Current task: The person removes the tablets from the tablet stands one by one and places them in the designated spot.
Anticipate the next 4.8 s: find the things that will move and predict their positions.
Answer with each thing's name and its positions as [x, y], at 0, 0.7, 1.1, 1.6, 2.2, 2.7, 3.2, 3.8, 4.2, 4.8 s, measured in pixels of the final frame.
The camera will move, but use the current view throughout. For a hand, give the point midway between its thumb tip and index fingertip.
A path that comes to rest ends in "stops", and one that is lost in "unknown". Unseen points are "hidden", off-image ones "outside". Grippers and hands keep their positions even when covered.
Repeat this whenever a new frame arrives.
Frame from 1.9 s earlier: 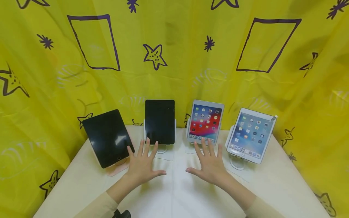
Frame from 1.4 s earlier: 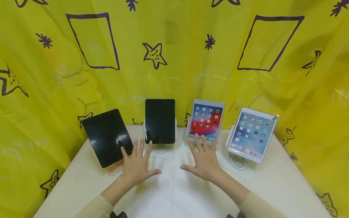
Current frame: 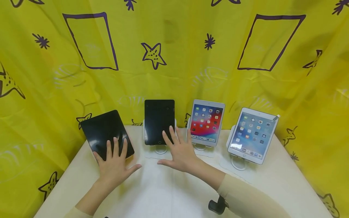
left hand: [135, 152] [118, 150] [107, 147] [99, 149] [97, 153] [97, 154] [96, 153] [97, 155] stops
right hand: [163, 148] [149, 143] [141, 142] [134, 141] [131, 142] [127, 141] [128, 140] [129, 139] [129, 142] [128, 142]

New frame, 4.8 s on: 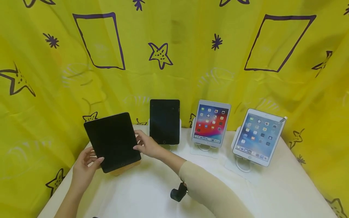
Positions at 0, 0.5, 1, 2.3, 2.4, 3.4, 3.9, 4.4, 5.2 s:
black tablet: [113, 142] [120, 157] [140, 169] [147, 186] [144, 185] [137, 183] stops
left hand: [102, 153] [104, 161] [124, 166] [134, 184] [131, 183] [123, 186] [121, 186] [126, 175] [138, 151]
right hand: [134, 141] [140, 152] [157, 164] [165, 185] [162, 185] [154, 184] [152, 183] [154, 172] [167, 146]

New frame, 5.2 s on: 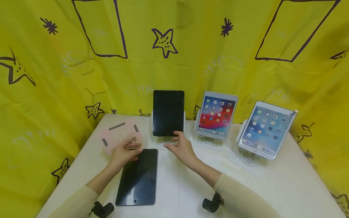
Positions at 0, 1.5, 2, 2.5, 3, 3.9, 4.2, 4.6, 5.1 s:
black tablet: [168, 113] [169, 114] [169, 114] [168, 114] [168, 115] [170, 117] [173, 125] [175, 138] [178, 160]
left hand: [141, 143] [158, 117] [159, 116] [159, 117] [156, 117] [158, 120] [160, 128] [161, 141] [165, 160]
right hand: [171, 139] [181, 119] [181, 118] [183, 118] [184, 117] [188, 120] [191, 128] [194, 140] [196, 161]

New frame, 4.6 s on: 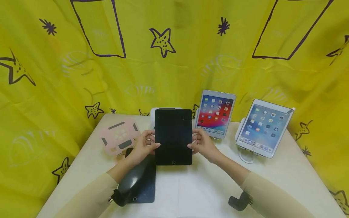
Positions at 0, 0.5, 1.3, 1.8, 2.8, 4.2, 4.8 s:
black tablet: [173, 137] [177, 158] [174, 174] [174, 175] stops
left hand: [160, 139] [164, 159] [162, 173] [162, 175] [166, 170] [193, 129] [200, 120]
right hand: [192, 139] [195, 159] [192, 174] [192, 177] [190, 175] [217, 134] [229, 123]

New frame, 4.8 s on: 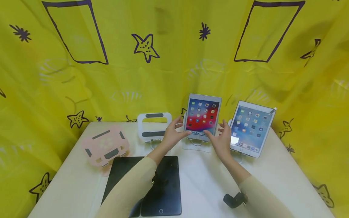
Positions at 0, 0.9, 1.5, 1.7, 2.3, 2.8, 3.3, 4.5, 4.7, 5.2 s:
white tablet with red and blue screen: [202, 117] [203, 117] [203, 119] [203, 119] [200, 124] [200, 136] [199, 153] [201, 182] stops
left hand: [188, 123] [192, 117] [190, 119] [191, 119] [187, 123] [188, 136] [187, 153] [186, 182] [188, 182] [189, 178]
right hand: [217, 125] [215, 119] [216, 120] [217, 121] [216, 125] [217, 136] [216, 152] [215, 180] stops

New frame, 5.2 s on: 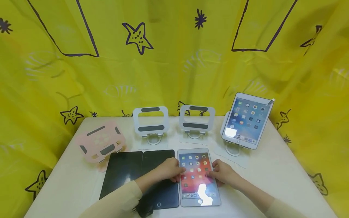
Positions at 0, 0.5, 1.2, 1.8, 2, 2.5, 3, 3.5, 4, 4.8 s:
white tablet with light blue screen: [247, 121] [247, 121] [247, 121] [247, 121] [247, 121] [247, 121] [248, 121] [250, 122] [253, 125] [243, 137]
left hand: [186, 173] [197, 155] [209, 134] [218, 125] [222, 125] [230, 127] [234, 126] [233, 127] [232, 125] [227, 130]
right hand: [212, 172] [217, 161] [239, 143] [263, 129] [265, 128] [263, 126] [266, 126] [270, 129] [271, 132] [267, 138]

